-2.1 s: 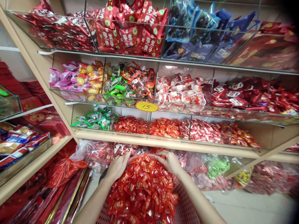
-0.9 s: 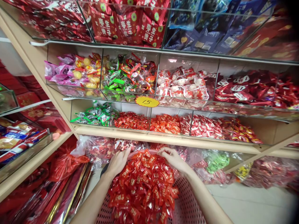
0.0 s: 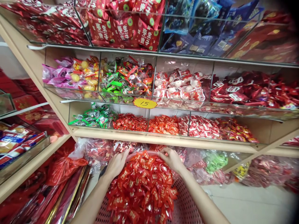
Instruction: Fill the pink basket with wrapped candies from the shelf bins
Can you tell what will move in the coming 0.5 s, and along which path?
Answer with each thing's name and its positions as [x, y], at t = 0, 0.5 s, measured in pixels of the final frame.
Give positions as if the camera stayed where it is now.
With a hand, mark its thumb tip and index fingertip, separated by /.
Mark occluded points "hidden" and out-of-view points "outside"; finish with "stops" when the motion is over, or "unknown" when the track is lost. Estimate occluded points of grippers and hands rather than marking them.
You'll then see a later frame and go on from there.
right hand: [159, 153]/[161, 156] [169, 146]/[161, 145]

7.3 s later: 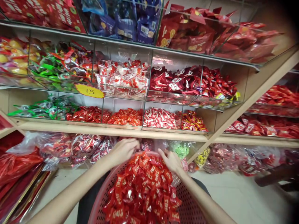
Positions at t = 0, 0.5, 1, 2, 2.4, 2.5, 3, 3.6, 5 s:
pink perforated plastic basket: [147, 200] [153, 193] [151, 185] [153, 188] [157, 187] [151, 186] [153, 182] [153, 184] [151, 174]
pile of red wrapped candies: [143, 192] [150, 185] [146, 180] [147, 180] [150, 177] [144, 176] [144, 172] [140, 175] [144, 168]
right hand: [160, 150]/[163, 160] [168, 150]/[171, 159] [163, 147]/[165, 156] [186, 178]/[186, 163] [197, 189]/[189, 173] [194, 183]/[187, 168] [195, 183]/[186, 167] [196, 184]/[186, 168] [192, 178]/[181, 165]

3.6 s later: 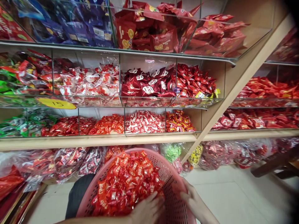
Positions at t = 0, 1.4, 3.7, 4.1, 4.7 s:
pink perforated plastic basket: [136, 198] [134, 186] hidden [141, 190] [140, 191]
pile of red wrapped candies: [127, 187] [127, 181] hidden [118, 189] [118, 190]
left hand: [158, 219]/[164, 208] [116, 157]/[120, 156] unknown
right hand: [180, 193]/[172, 175] [177, 186]/[167, 172] unknown

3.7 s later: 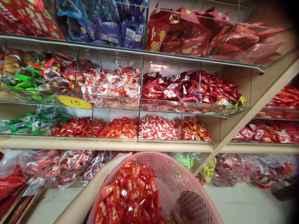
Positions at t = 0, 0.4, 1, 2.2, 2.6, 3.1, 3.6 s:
pink perforated plastic basket: hidden [157, 204] [156, 206] [154, 197] [155, 192] stops
pile of red wrapped candies: hidden [130, 200] [131, 203] [130, 194] [132, 189] stops
handful of red-and-white wrapped candies: hidden hidden hidden hidden hidden [162, 124] [167, 116]

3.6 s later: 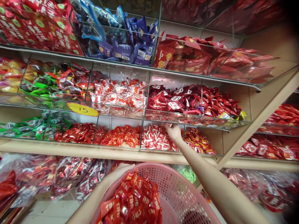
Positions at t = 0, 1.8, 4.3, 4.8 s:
pink perforated plastic basket: [155, 208] outside [153, 216] [153, 218]
pile of red wrapped candies: [132, 202] [131, 216] [133, 209] [132, 211]
handful of red-and-white wrapped candies: [169, 126] [165, 197] [164, 198] [166, 200]
right hand: [164, 123]/[166, 127] [167, 201]/[170, 195] [167, 192]/[164, 189] [169, 191]/[168, 191]

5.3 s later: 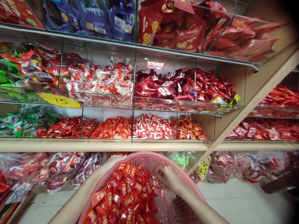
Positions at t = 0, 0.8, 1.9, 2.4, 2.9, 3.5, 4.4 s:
pink perforated plastic basket: [144, 202] [143, 202] [146, 191] [147, 191] [146, 191] [146, 198] [144, 201]
pile of red wrapped candies: [124, 197] [123, 198] [125, 187] [125, 187] [124, 187] [124, 194] [123, 198]
handful of red-and-white wrapped candies: [158, 185] [159, 186] [158, 189] [158, 190] [157, 190] [159, 190] [159, 192]
handful of red-and-white wrapped candies: hidden hidden [156, 126] [158, 123] [159, 117] [159, 173] [161, 183]
right hand: [160, 176]/[157, 176] [159, 175]/[154, 171] [151, 125]/[162, 124] [153, 125]/[157, 122] [158, 116]/[160, 117] [156, 175]/[160, 178] [157, 173]/[155, 172]

